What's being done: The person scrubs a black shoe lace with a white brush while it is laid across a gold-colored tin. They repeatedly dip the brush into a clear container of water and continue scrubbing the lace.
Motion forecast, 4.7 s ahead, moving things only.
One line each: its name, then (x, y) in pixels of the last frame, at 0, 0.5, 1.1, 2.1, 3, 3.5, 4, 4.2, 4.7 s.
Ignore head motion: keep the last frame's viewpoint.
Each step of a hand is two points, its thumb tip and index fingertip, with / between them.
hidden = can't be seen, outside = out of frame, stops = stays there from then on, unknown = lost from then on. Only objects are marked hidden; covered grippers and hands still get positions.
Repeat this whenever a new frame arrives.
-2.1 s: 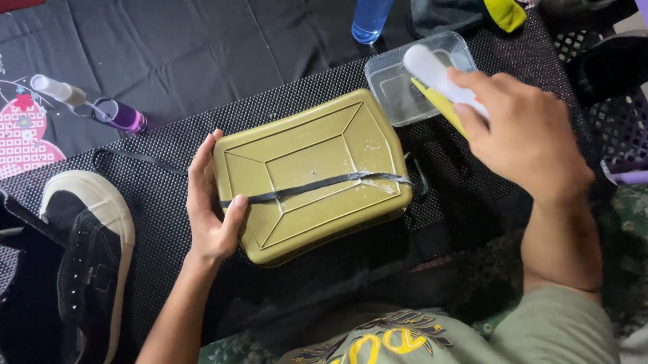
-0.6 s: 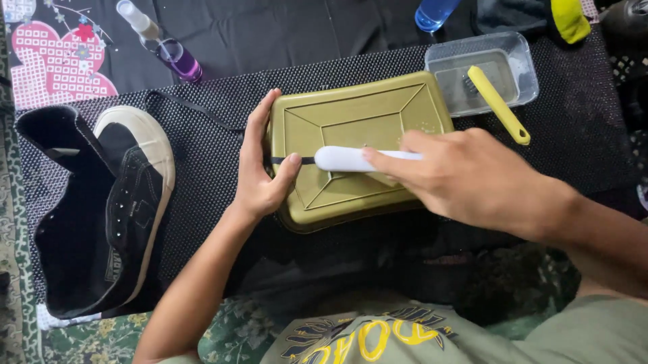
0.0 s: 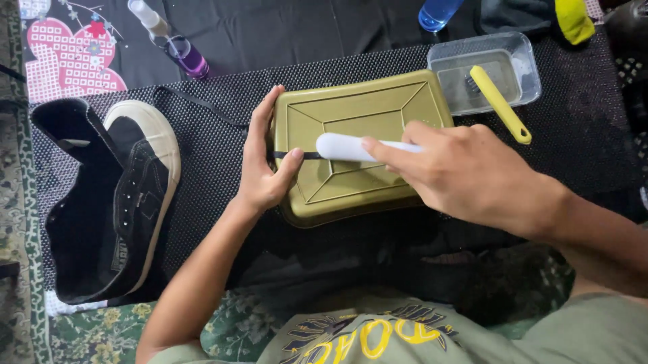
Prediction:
white scrub brush: (371, 150) (411, 141) (430, 156) (457, 158) (368, 148) (427, 156) (444, 162) (396, 146) (445, 165)
right hand: (404, 168)/(368, 139) (451, 161)/(411, 128) (472, 172)/(435, 145) (492, 176)/(463, 144) (403, 167)/(365, 134) (464, 176)/(431, 137) (478, 184)/(452, 149) (429, 162)/(396, 132) (479, 186)/(448, 154)

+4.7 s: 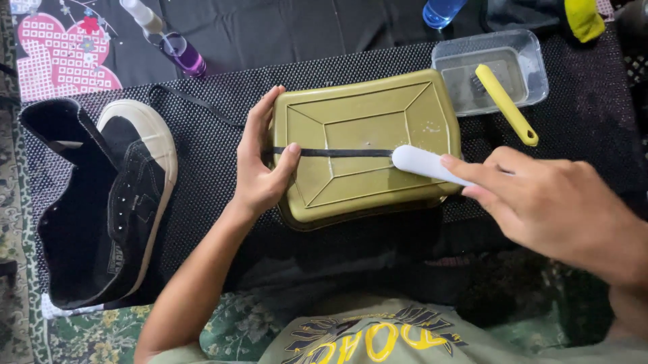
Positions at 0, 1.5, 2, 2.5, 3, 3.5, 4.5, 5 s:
white scrub brush: (446, 168) (377, 148) (434, 159) (437, 164) (373, 161) (376, 151) (440, 166) (392, 162)
right hand: (480, 190)/(449, 156) (419, 169)/(374, 134) (472, 174)/(446, 143) (469, 188)/(444, 151) (411, 177)/(375, 146) (408, 171)/(372, 139) (470, 184)/(443, 153) (425, 181)/(391, 149)

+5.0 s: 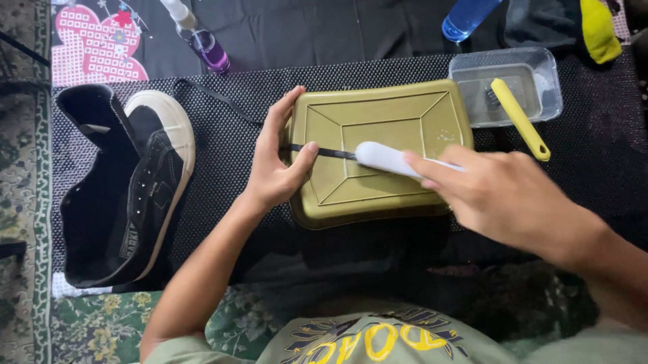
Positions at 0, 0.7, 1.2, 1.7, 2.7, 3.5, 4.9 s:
white scrub brush: (408, 164) (430, 170) (379, 156) (393, 158) (448, 170) (461, 169) (432, 148)
right hand: (440, 185)/(408, 151) (464, 196)/(433, 161) (407, 171)/(375, 144) (428, 181)/(393, 146) (476, 193)/(453, 162) (491, 187)/(468, 158) (467, 167)/(436, 135)

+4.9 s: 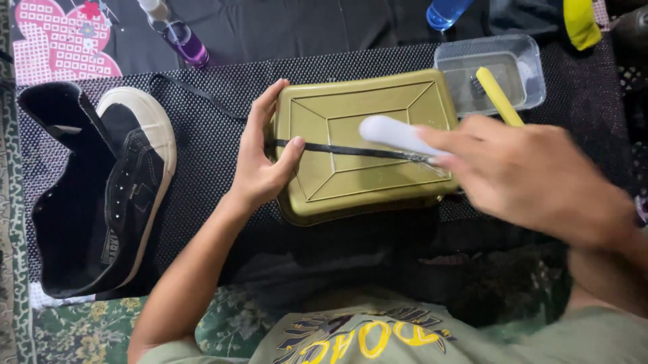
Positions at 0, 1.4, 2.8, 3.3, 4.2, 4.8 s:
white scrub brush: (418, 140) (376, 143) (361, 147) (405, 146) (390, 155) (381, 148)
right hand: (454, 158)/(422, 127) (407, 163)/(377, 133) (394, 162)/(360, 137) (440, 165)/(405, 134) (421, 174)/(392, 146) (412, 167)/(382, 136)

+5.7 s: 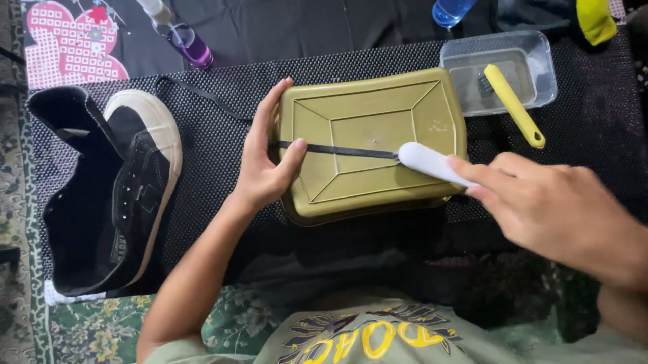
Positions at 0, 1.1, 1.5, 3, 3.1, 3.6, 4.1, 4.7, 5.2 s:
white scrub brush: (451, 169) (415, 159) (396, 153) (385, 156) (408, 161) (424, 152) (439, 163) (424, 168) (390, 164)
right hand: (484, 191)/(457, 155) (446, 178)/(419, 150) (436, 175)/(398, 142) (414, 174)/(383, 145) (437, 180)/(411, 153) (461, 169)/(428, 140) (472, 181)/(444, 150) (463, 190)/(426, 152) (430, 185)/(391, 151)

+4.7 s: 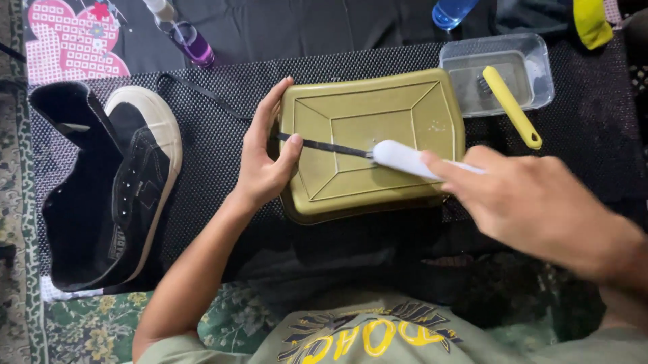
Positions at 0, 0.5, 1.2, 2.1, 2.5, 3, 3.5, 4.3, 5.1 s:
white scrub brush: (425, 165) (391, 160) (414, 168) (384, 146) (430, 166) (389, 158) (359, 148) (515, 106) (490, 96)
right hand: (463, 187)/(428, 149) (431, 182)/(393, 148) (445, 192)/(415, 161) (417, 165)/(382, 133) (459, 187)/(431, 155) (428, 176)/(390, 144) (390, 165)/(356, 134) (521, 135)/(525, 96) (497, 119)/(504, 86)

